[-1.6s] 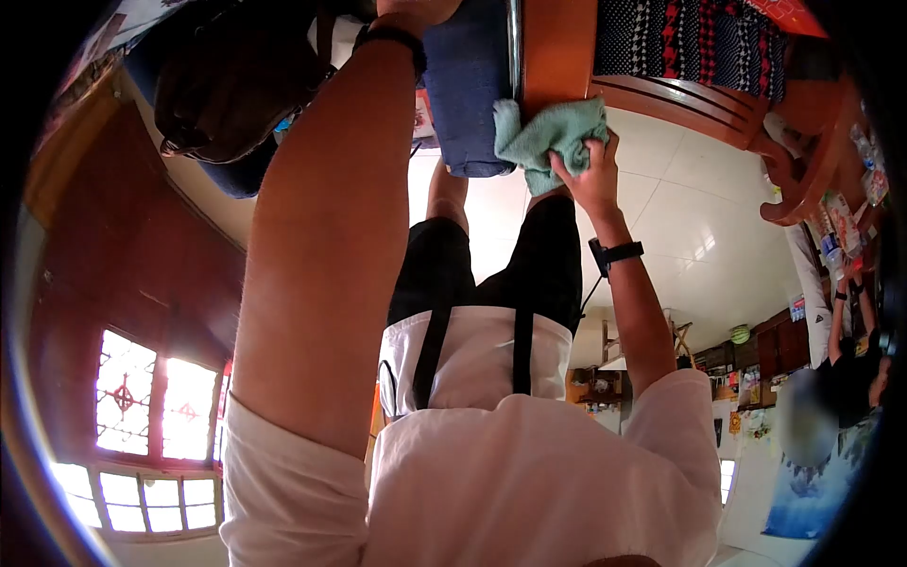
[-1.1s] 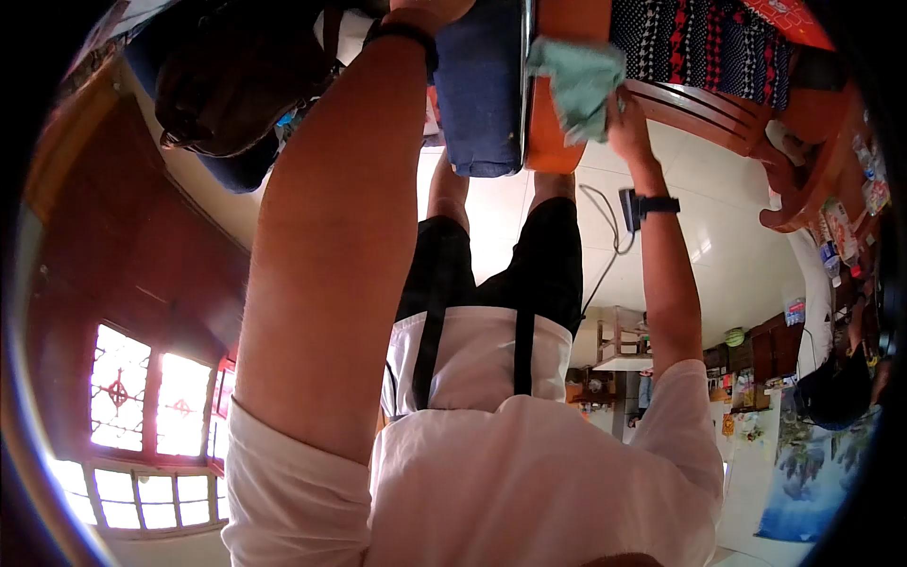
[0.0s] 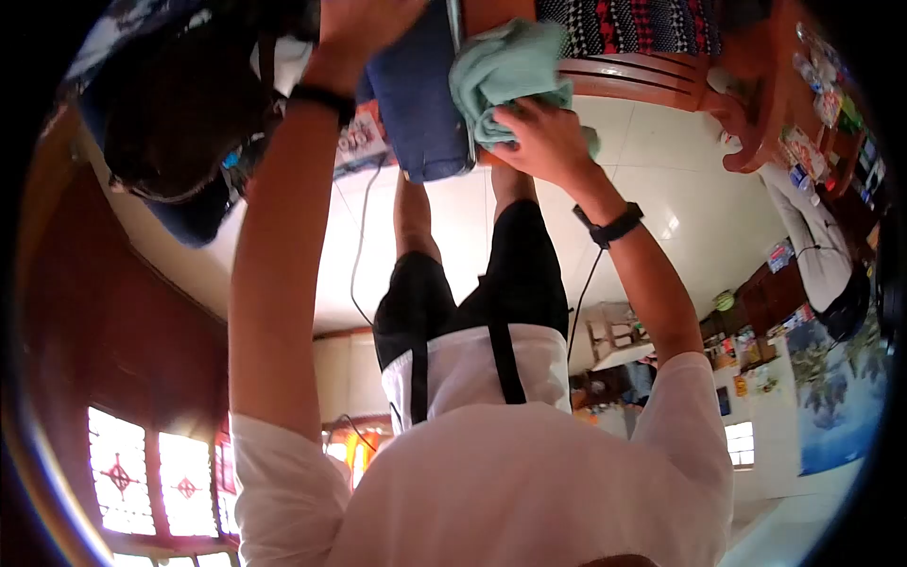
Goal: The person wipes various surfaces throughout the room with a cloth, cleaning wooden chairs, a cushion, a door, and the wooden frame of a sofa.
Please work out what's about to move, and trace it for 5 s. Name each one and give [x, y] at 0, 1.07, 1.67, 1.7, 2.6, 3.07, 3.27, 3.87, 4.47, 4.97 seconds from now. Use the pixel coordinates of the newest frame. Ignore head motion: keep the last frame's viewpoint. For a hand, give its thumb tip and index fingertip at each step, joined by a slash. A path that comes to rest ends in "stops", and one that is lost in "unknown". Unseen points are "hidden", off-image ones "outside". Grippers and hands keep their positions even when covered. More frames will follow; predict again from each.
green cleaning cloth: [510, 74] outside outside outside [484, 71] [495, 143] [471, 209] [291, 210] [180, 208] [163, 196]
left hand: outside outside outside outside outside [474, 173]/[460, 137] [463, 217]/[463, 191] [272, 199]/[259, 186] [205, 247]/[208, 240] [177, 222]/[178, 207]
right hand: [499, 135]/[502, 112] outside outside unknown

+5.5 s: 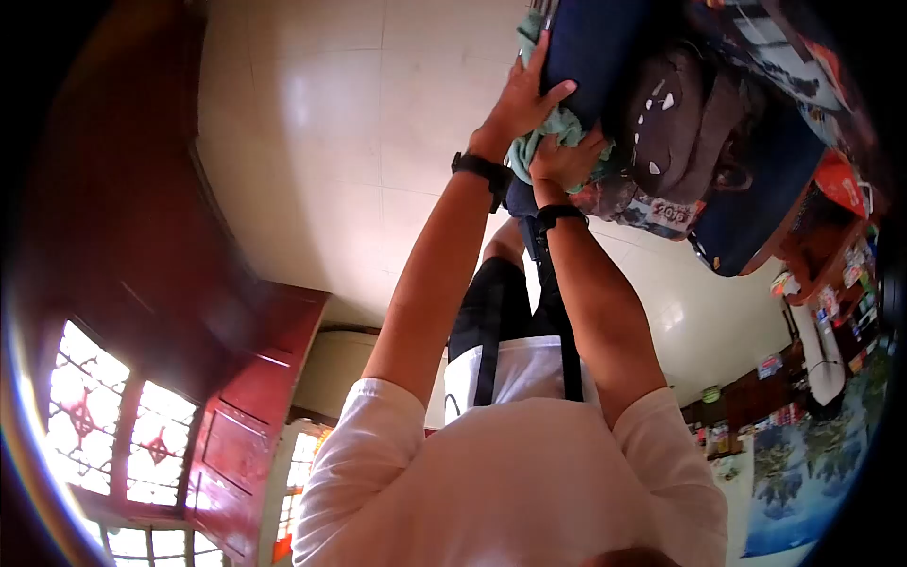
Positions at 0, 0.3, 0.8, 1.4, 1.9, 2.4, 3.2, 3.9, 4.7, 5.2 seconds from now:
green cleaning cloth: [550, 132] [548, 143] [567, 186] [570, 122] [551, 250] hidden hidden hidden hidden hidden
left hand: [577, 84]/[551, 31] [549, 102]/[516, 111] [566, 144]/[580, 137] [597, 13]/[621, 11] [522, 264]/[565, 250] unknown
right hand: [546, 116]/[597, 116] [552, 124]/[604, 117] [575, 231]/[593, 217] [518, 176]/[531, 168] [521, 280]/[546, 267] unknown

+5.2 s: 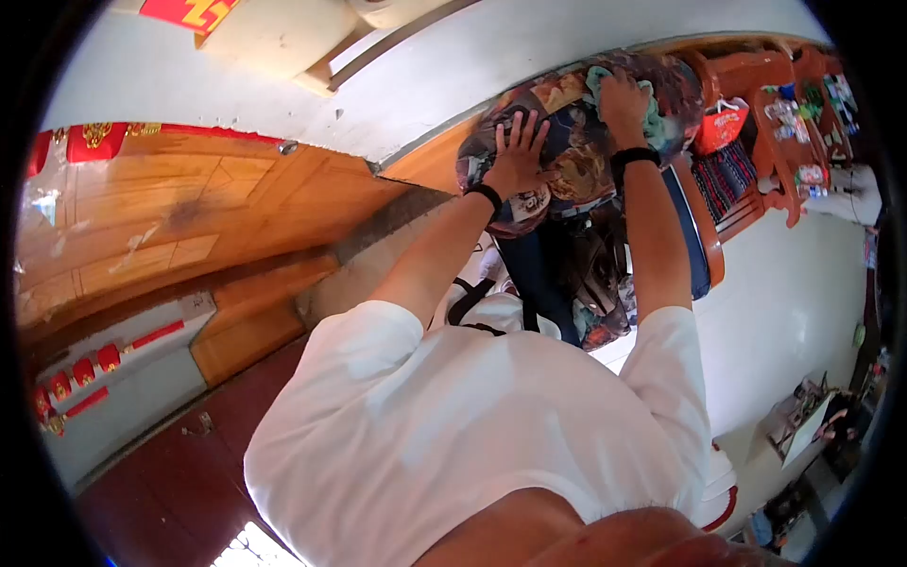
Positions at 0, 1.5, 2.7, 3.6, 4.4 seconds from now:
green cleaning cloth: [618, 94] [534, 113] [619, 95] [283, 377] [212, 404]
right hand: [611, 90]/[613, 86] [534, 123]/[534, 94] [587, 81]/[598, 85] [290, 342]/[294, 323] [192, 394]/[199, 392]

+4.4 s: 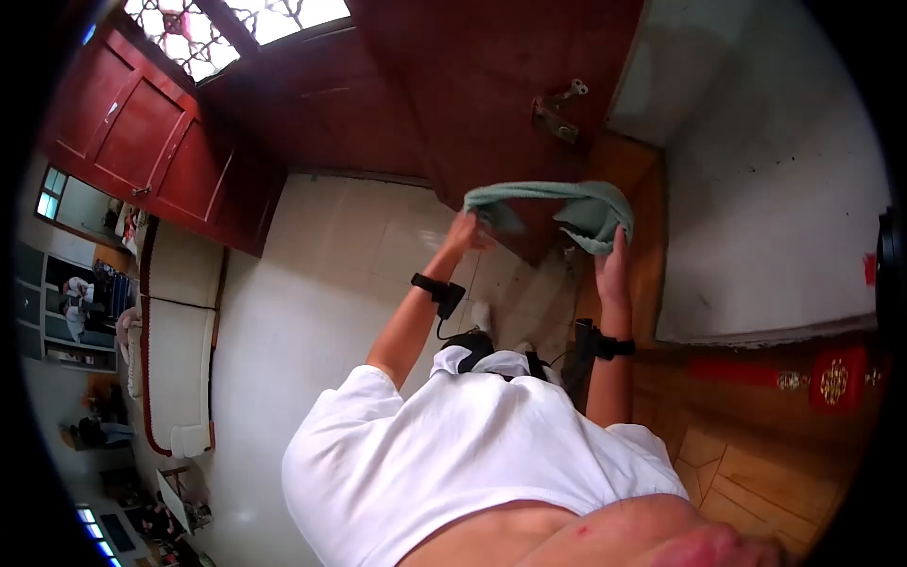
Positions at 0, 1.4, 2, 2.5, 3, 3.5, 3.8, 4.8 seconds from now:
green cleaning cloth: [574, 206] [596, 104] [590, 86] [546, 63] [492, 87] [540, 119] [573, 131] [528, 95]
left hand: [480, 212]/[489, 213] [567, 99]/[556, 68] [549, 97]/[551, 77] [512, 87]/[500, 66] [483, 97]/[471, 80] [529, 135]/[527, 115] [559, 152]/[562, 131] [520, 114]/[511, 94]
right hand: [620, 228]/[610, 215] [614, 144]/[631, 123] [575, 120]/[590, 84] [546, 82]/[549, 54] [497, 120]/[495, 93] [543, 157]/[550, 134] [568, 171]/[572, 145] [529, 123]/[531, 99]

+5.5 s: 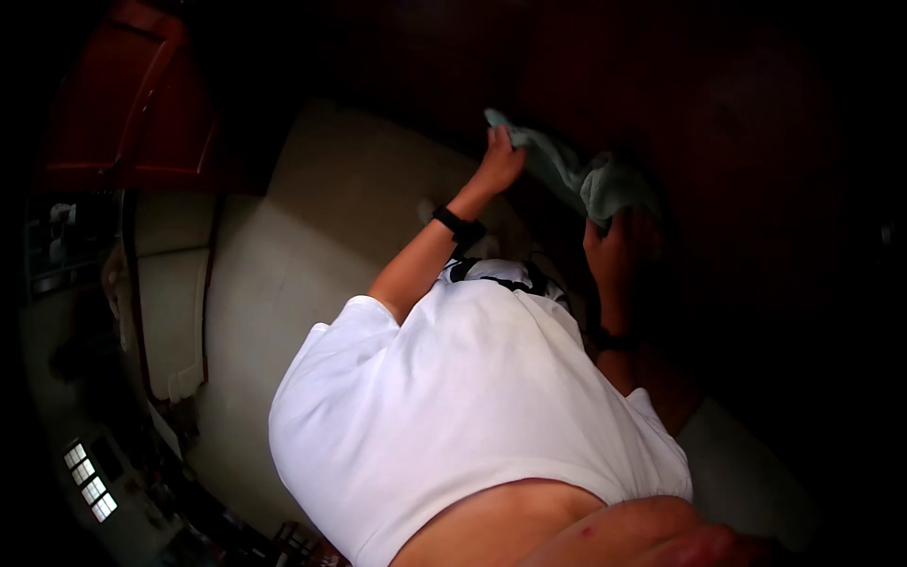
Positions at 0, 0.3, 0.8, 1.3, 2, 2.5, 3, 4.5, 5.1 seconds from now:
green cleaning cloth: [588, 179] [589, 147] [603, 149] [612, 136] [599, 67] [601, 67] [587, 57] [624, 176] [450, 56]
left hand: [531, 150]/[521, 132] [557, 117]/[552, 73] [587, 129]/[614, 98] [589, 155]/[612, 96] [478, 21]/[478, 24] [529, 10]/[531, 26] [555, 62]/[560, 65] [410, 75]/[408, 67] outside
right hand: [595, 215]/[621, 198] [584, 207]/[605, 190] [565, 196]/[587, 169] [587, 153]/[613, 119] [599, 83]/[618, 73] [596, 84]/[618, 81] [589, 72]/[601, 54] [628, 176]/[639, 171] [472, 62]/[468, 32]

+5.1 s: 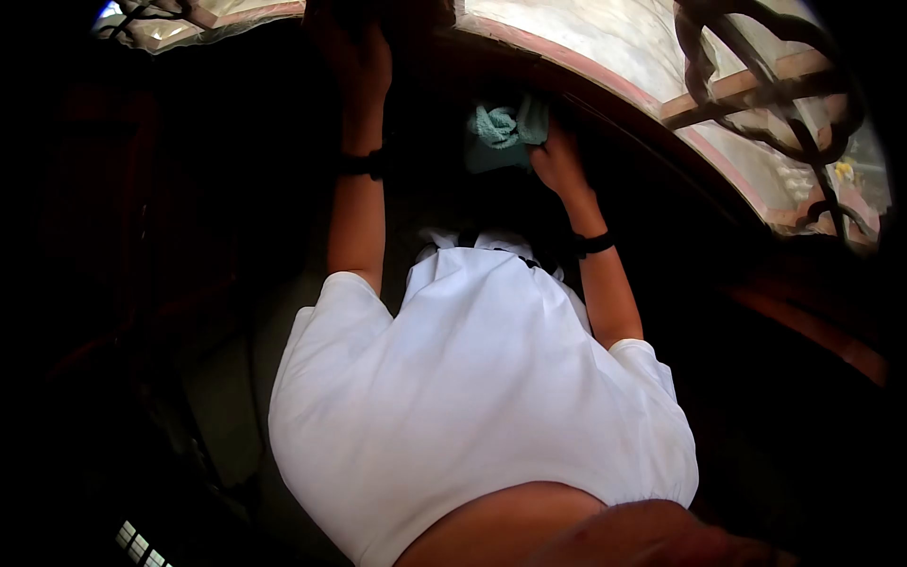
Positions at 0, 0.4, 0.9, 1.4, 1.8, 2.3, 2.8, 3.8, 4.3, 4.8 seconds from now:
green cleaning cloth: [506, 132] [607, 185] [596, 181] [656, 197] [594, 179] [535, 152] [579, 157] [670, 171] [662, 176] [663, 176]
left hand: [370, 7]/outside [401, 19]/outside [413, 22]/outside [411, 54]/[365, 39] [429, 56]/[404, 63] [426, 51]/[404, 59] [435, 48]/[413, 48] [451, 29]/[441, 23] [623, 173]/[639, 151] [634, 172]/[642, 160]
right hand: [530, 144]/[528, 103] [625, 189]/[627, 167] [606, 186]/[609, 166] [679, 206]/[688, 187] [608, 185]/[609, 164] [553, 162]/[554, 133] [598, 170]/[603, 138] [654, 181]/[687, 171] [651, 178]/[671, 183] [653, 188]/[672, 188]

